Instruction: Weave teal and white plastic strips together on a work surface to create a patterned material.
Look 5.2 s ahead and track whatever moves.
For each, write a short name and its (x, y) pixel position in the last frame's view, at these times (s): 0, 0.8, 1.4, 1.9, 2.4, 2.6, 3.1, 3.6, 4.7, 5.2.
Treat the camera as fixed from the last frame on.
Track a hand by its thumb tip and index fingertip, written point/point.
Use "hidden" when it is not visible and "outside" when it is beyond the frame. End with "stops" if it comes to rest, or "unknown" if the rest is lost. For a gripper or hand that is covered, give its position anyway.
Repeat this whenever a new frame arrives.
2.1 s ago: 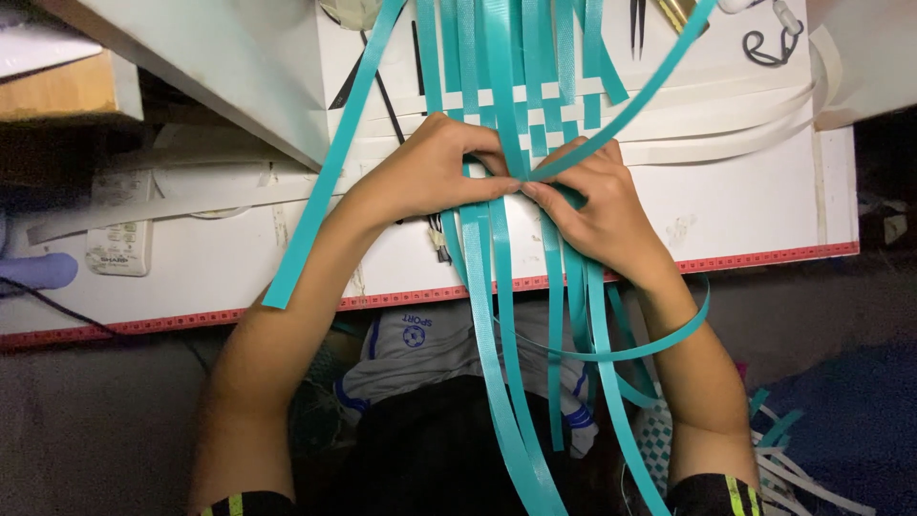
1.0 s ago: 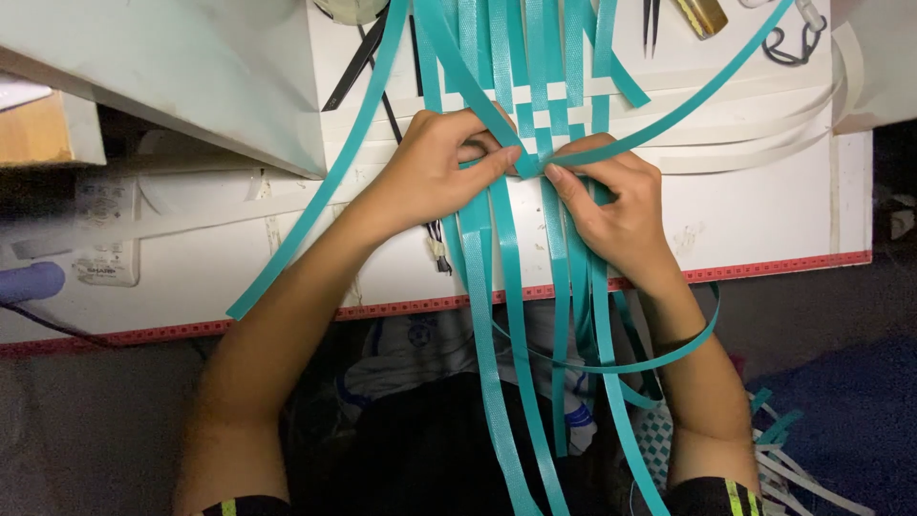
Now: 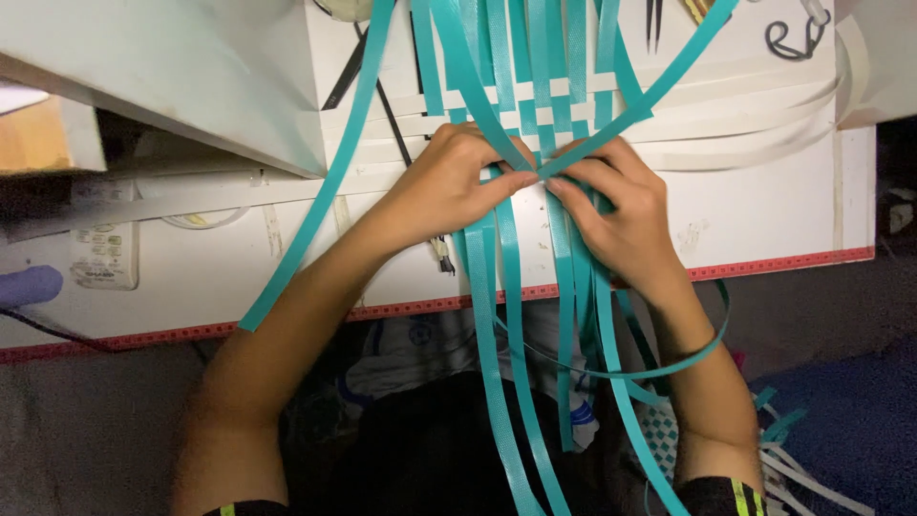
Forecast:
teal plastic strip: (652, 96) (643, 83) (638, 61) (648, 58) (659, 62) (650, 56) (637, 55) (631, 52) (767, 201) (756, 218)
teal plastic strip: (583, 308) (596, 296) (544, 285) (511, 276) (505, 277) (555, 278) (755, 178) (685, 182) (717, 45) (738, 91)
teal plastic strip: (467, 79) (467, 77) (464, 61) (467, 60) (476, 61) (471, 61) (464, 59) (464, 60) (482, 62) (487, 60)
left hand: (536, 176)/(542, 178) (532, 172)/(540, 172) (534, 168)/(543, 176) (539, 165)/(540, 175) (539, 167)/(551, 135) (533, 162)/(547, 138) (535, 167)/(549, 157) (536, 163)/(537, 149) (543, 159)/(544, 160) (546, 154)/(551, 149)
right hand: (549, 175)/(550, 171) (590, 215)/(573, 207) (556, 154)/(571, 149) (546, 154)/(556, 160) (545, 150)/(553, 162) (561, 134)/(564, 165) (563, 126)/(545, 140) (560, 155)/(561, 188) (748, 206)/(738, 193) unknown

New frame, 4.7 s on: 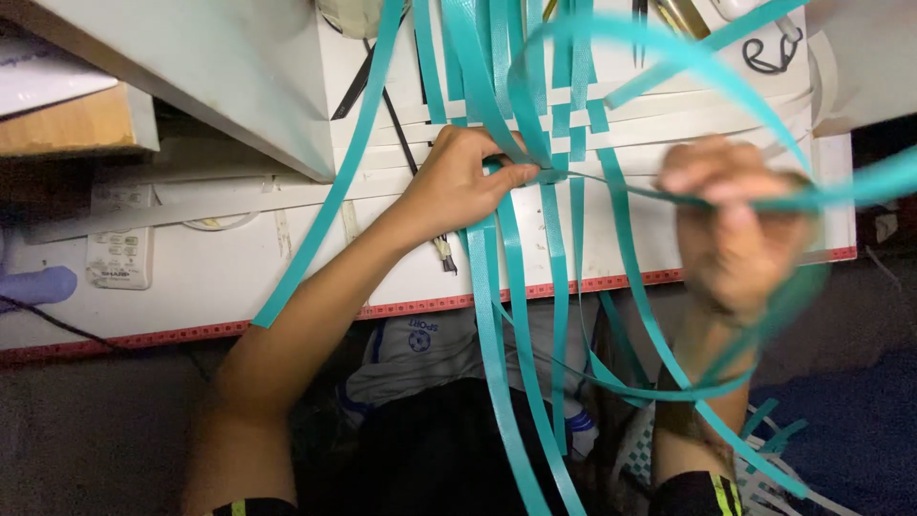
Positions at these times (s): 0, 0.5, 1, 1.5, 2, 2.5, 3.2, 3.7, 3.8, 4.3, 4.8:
teal plastic strip: (745, 201) (737, 218) (730, 197) (747, 128) (728, 144) (766, 169) (768, 172) (755, 214) (751, 252) (743, 183) (743, 185)
teal plastic strip: (688, 57) (713, 100) (730, 128) (735, 183) (612, 74) (769, 55) (774, 53) (775, 97) (763, 148) (769, 64) (727, 23)
teal plastic strip: (523, 344) (523, 344) (523, 344) (523, 344) (523, 344) (523, 344) (573, 334) (601, 281) (592, 280) (579, 283) (603, 278)
teal plastic strip: (479, 79) (483, 77) (492, 70) (480, 65) (484, 81) (486, 76) (477, 83) (514, 47) (512, 47) (536, 71) (496, 75)
long white plastic strip: (215, 205) (215, 205) (215, 205) (215, 205) (215, 205) (215, 205) (215, 205) (215, 205) (215, 205) (240, 241) (214, 224)
left hand: (537, 167)/(539, 169) (540, 163)/(544, 158) (542, 159)/(521, 176) (540, 161)/(525, 176) (517, 163)/(495, 174) (520, 163)/(516, 177) (508, 186)/(510, 189) (474, 126)/(478, 138) (474, 123)/(481, 135) (521, 162)/(525, 176) (531, 163)/(515, 175)

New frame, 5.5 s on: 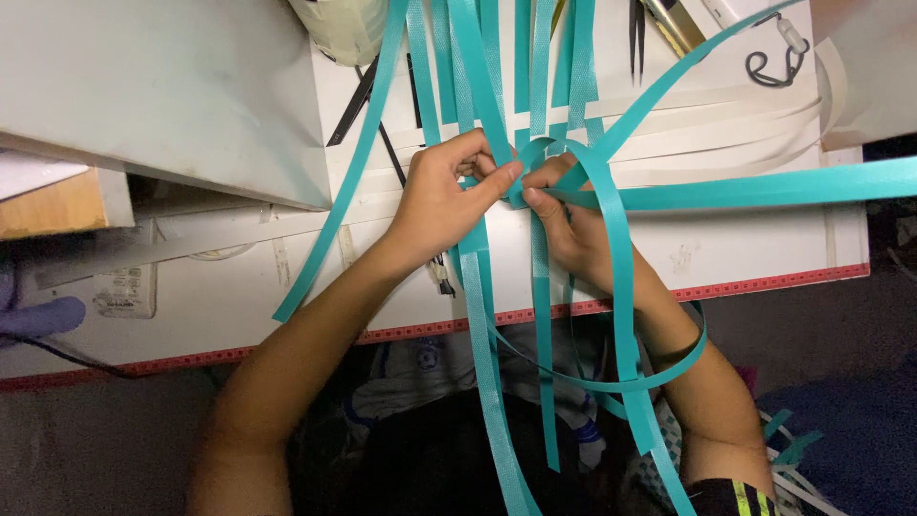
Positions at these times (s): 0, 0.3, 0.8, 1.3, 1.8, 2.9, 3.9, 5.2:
teal plastic strip: (745, 191) (730, 151) (722, 186) hidden hidden (729, 180) (732, 141) (712, 119)
teal plastic strip: (695, 57) (650, 53) (601, 39) hidden hidden hidden (715, 123) hidden
teal plastic strip: (623, 287) (617, 275) (538, 268) (509, 247) (532, 213) (687, 128) outside (600, 7)
teal plastic strip: (480, 79) (474, 79) (470, 81) (472, 67) (495, 45) (512, 57) (514, 77) (465, 89)
left hand: (510, 165)/(505, 173) (505, 163)/(506, 165) (498, 153)/(503, 156) (490, 144)/(482, 162) (506, 140)/(498, 162) (542, 182)/(551, 183) (548, 196)/(529, 213) (540, 196)/(562, 189)
right hand: (527, 185)/(521, 183) (556, 175)/(527, 185) (562, 172)/(552, 144) (535, 224)/(513, 237) (535, 227)/(513, 241) (554, 156)/(568, 157) (589, 143)/(585, 179) (569, 186)/(570, 190)

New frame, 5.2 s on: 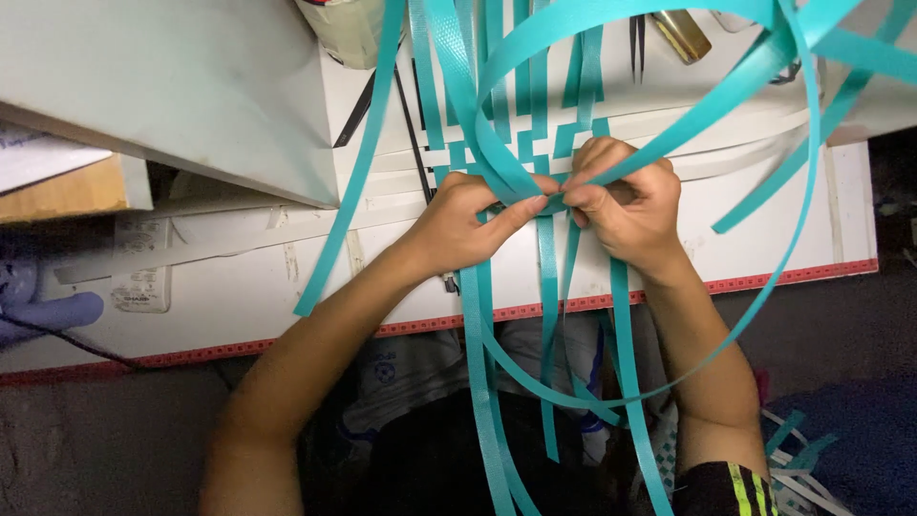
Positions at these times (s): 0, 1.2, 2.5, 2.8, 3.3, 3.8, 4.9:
teal plastic strip: (702, 118) (735, 174) (744, 171) (751, 164) (735, 252) (762, 166) (778, 160)
teal plastic strip: hidden hidden hidden hidden (691, 178) (727, 149) (756, 131)
teal plastic strip: (587, 11) hidden hidden (736, 92) (745, 146) (746, 100) hidden
teal plastic strip: (461, 93) hidden (575, 104) (583, 102) (592, 102) (605, 93) hidden
left hand: (536, 196)/(557, 189) (540, 238)/(546, 223) (566, 197)/(538, 201) (560, 208)/(556, 199) (558, 202)/(564, 192) (556, 204)/(570, 187) (516, 195)/(524, 192)
right hand: (563, 185)/(566, 190) (600, 194)/(577, 207) (642, 169)/(609, 180) (644, 169)/(616, 180) (620, 247)/(620, 304) (543, 212)/(570, 196) (547, 195)/(550, 201)

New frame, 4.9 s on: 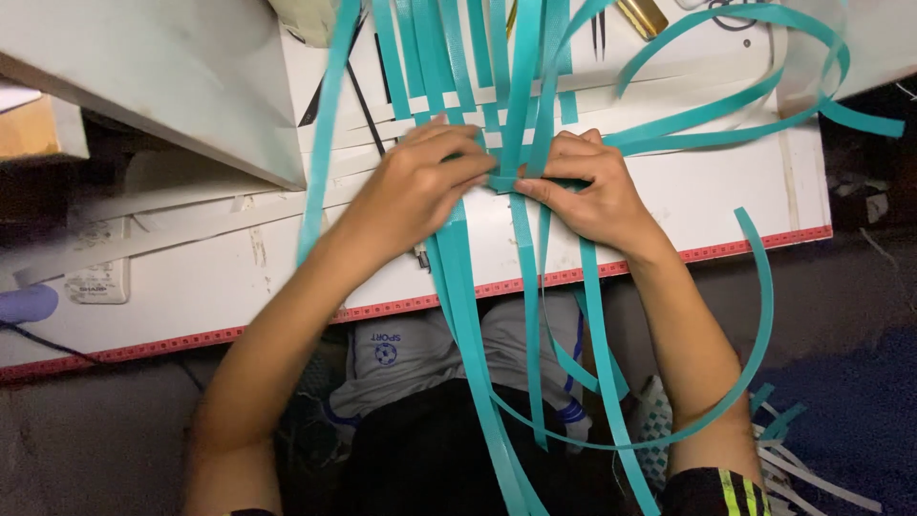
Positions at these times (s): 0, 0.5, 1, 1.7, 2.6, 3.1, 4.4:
teal plastic strip: (731, 138) (730, 137) (744, 133) (729, 127) (732, 162) (712, 163) hidden
teal plastic strip: (709, 110) (708, 115) (721, 108) (707, 106) (708, 140) (691, 139) hidden
teal plastic strip: (473, 351) (485, 355) (619, 227) (491, 335) (481, 110) (486, 91) (690, 181)
long white plastic strip: (201, 226) (201, 226) (201, 226) (201, 226) (198, 285) (200, 244) (200, 244)
left hand: (485, 182)/(492, 178) (429, 208)/(450, 210) (472, 169)/(476, 173) (451, 193)/(465, 195) (460, 136)/(453, 148) (477, 113)/(454, 157) (493, 215)/(509, 215)

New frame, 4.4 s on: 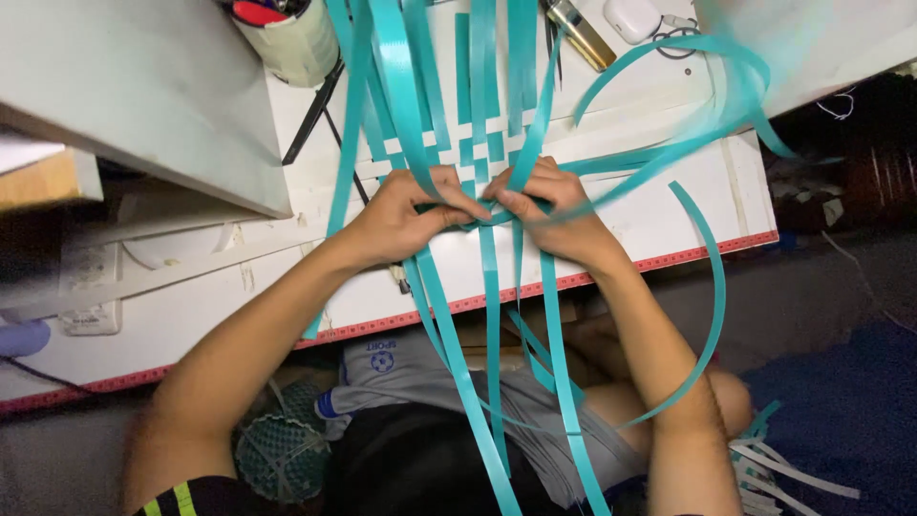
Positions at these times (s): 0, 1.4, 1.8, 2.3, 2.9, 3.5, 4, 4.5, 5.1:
teal plastic strip: (645, 175) (649, 210) (661, 240) (655, 219) (653, 241) (656, 273) (650, 297) (644, 240) (613, 226)
left hand: (474, 217)/(489, 216) (475, 202)/(477, 203) (462, 208)/(469, 205) (466, 211)/(477, 205) (458, 206)/(461, 208) (469, 220)/(476, 190) (483, 197)/(449, 215) (482, 201)/(439, 226) (478, 202)/(437, 225)
right hand: (496, 193)/(485, 199) (503, 190)/(490, 174) (504, 190)/(507, 188) (486, 209)/(488, 204) (495, 197)/(503, 197) (498, 196)/(477, 194) (493, 190)/(480, 187) (498, 193)/(498, 193) (477, 214)/(479, 186)

